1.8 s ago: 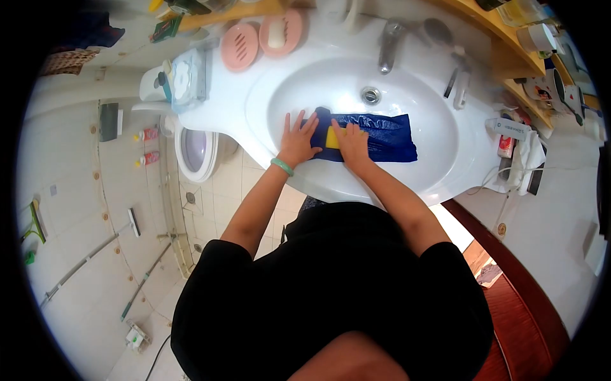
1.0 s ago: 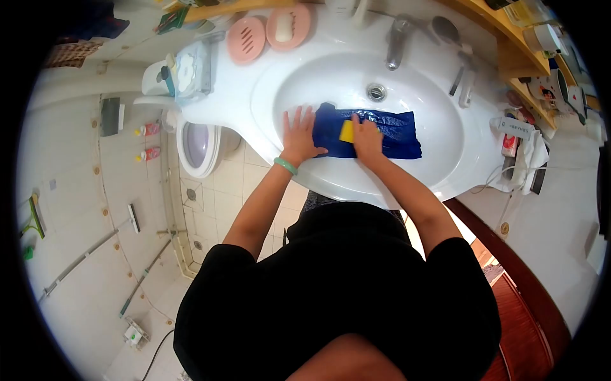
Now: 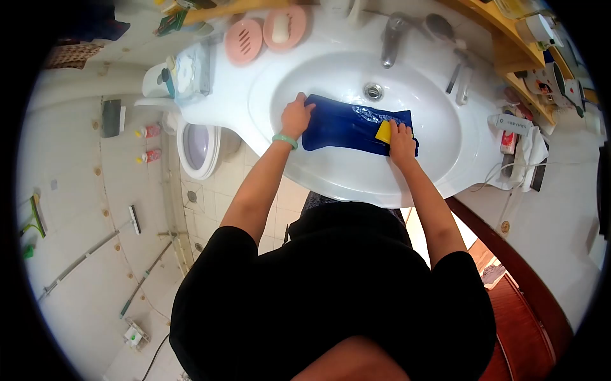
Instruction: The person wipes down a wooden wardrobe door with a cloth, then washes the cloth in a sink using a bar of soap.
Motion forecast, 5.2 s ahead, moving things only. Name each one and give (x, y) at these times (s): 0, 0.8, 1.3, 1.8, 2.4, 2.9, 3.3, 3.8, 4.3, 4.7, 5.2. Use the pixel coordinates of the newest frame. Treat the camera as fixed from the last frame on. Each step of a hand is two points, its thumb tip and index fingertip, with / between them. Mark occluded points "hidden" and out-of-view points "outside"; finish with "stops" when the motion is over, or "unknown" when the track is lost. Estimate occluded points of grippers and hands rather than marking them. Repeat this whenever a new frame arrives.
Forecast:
yellow bar of soap: (341, 128) (327, 121) (323, 122) (316, 128) (343, 130) (330, 126) (405, 134) (340, 136) (414, 144) (389, 148) (396, 108)
left hand: (315, 106)/(306, 102) (313, 156)/(313, 148) (315, 163)/(312, 155) (313, 161)/(311, 158) (309, 141)/(307, 120) (311, 142)/(310, 119) (310, 142)/(309, 118) (310, 142)/(312, 125) (311, 142)/(315, 128) (315, 144)/(316, 140) (310, 120)/(308, 114)

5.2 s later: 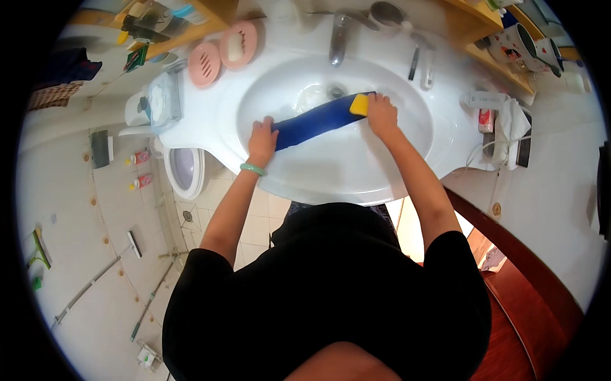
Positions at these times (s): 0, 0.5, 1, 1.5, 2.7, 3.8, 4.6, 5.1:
blue cloth: (322, 120) (317, 120) (324, 118) (325, 118) (326, 118) (315, 123) (339, 124) (337, 123)
yellow bar of soap: (360, 105) (321, 120) (357, 108) (378, 110) (326, 122) (392, 141) (395, 127) (306, 131)
left hand: (275, 131)/(272, 125) (279, 145)/(276, 132) (280, 144)/(279, 130) (278, 143)/(281, 133) (280, 145)/(281, 129) (355, 105)/(354, 99) (297, 132)/(293, 123) (292, 141)/(292, 128)
right hand: (370, 108)/(371, 102) (331, 116)/(318, 104) (367, 108)/(356, 92) (387, 110)/(376, 91) (338, 117)/(333, 102) (393, 157)/(395, 136) (397, 142)/(400, 121) (319, 128)/(314, 113)

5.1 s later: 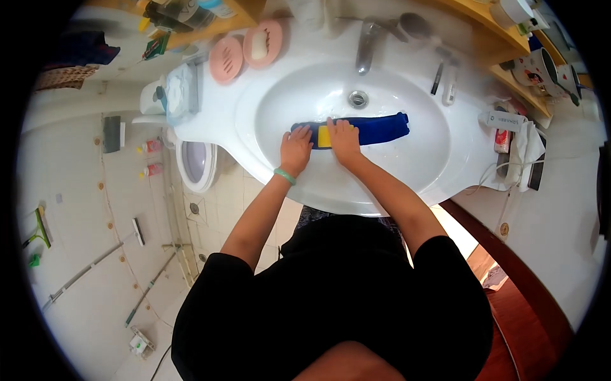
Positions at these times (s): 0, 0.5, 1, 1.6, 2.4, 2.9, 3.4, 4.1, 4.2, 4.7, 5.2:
blue cloth: (356, 130) (351, 131) (350, 131) (356, 130) (362, 130) (354, 131) (346, 139) (348, 140) (347, 140) (351, 140) (354, 139)
yellow bar of soap: (325, 136) (319, 136) (310, 135) (322, 136) (331, 128) (395, 123) (393, 144) (373, 125) (360, 130) (368, 146) (395, 138)
left hand: (310, 145)/(311, 132) (306, 144)/(306, 131) (302, 145)/(304, 122) (301, 147)/(305, 127) (309, 135)/(308, 130) (309, 140)/(312, 138) (311, 176)/(311, 175) (311, 165)/(298, 136) (309, 166)/(298, 134) (305, 168)/(300, 134) (339, 154)/(344, 146)
right hand: (338, 135)/(334, 119) (334, 135)/(330, 119) (325, 134)/(323, 118) (337, 135)/(332, 118) (346, 124)/(342, 108) (407, 128)/(407, 111) (404, 150)/(397, 136) (380, 123)/(379, 108) (368, 128)/(368, 116) (377, 144)/(365, 128) (405, 140)/(399, 127)

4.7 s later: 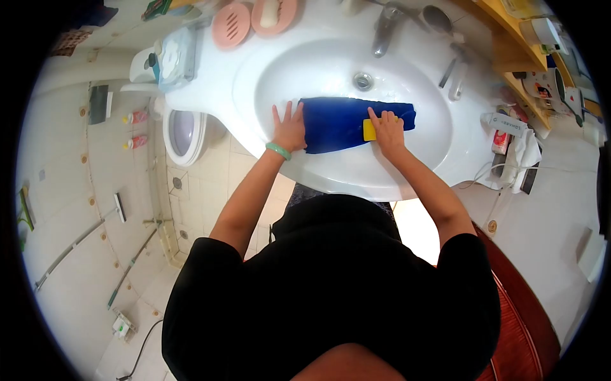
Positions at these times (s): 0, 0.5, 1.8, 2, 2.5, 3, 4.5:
blue cloth: (353, 121) (355, 120) (359, 124) (367, 122) (361, 123) (361, 125) (387, 125)
yellow bar of soap: (369, 130) (397, 125) (383, 124) (329, 123) (344, 114) (392, 126) (351, 106)
left hand: (302, 145)/(300, 110) (339, 134)/(345, 127) (309, 129)/(311, 118) (310, 132)/(309, 118) (310, 135)/(310, 114) (310, 135)/(309, 113) (345, 138)/(358, 120)
right hand: (379, 128)/(368, 111) (407, 127)/(402, 114) (394, 128)/(391, 116) (344, 121)/(338, 105) (357, 115)/(354, 98) (399, 131)/(396, 109) (338, 110)/(357, 107)

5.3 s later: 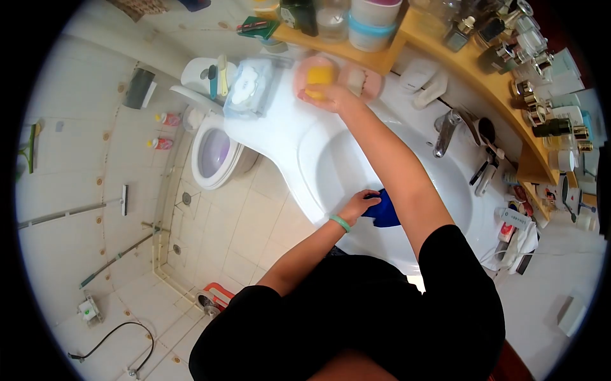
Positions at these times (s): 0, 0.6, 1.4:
blue cloth: (384, 209) (421, 206) (395, 187)
left hand: (380, 201)/(380, 196) (384, 199)/(384, 189) (379, 170)/(385, 172)
right hand: (308, 87)/(310, 83) (330, 103)/(329, 100) (405, 200)/(411, 180)

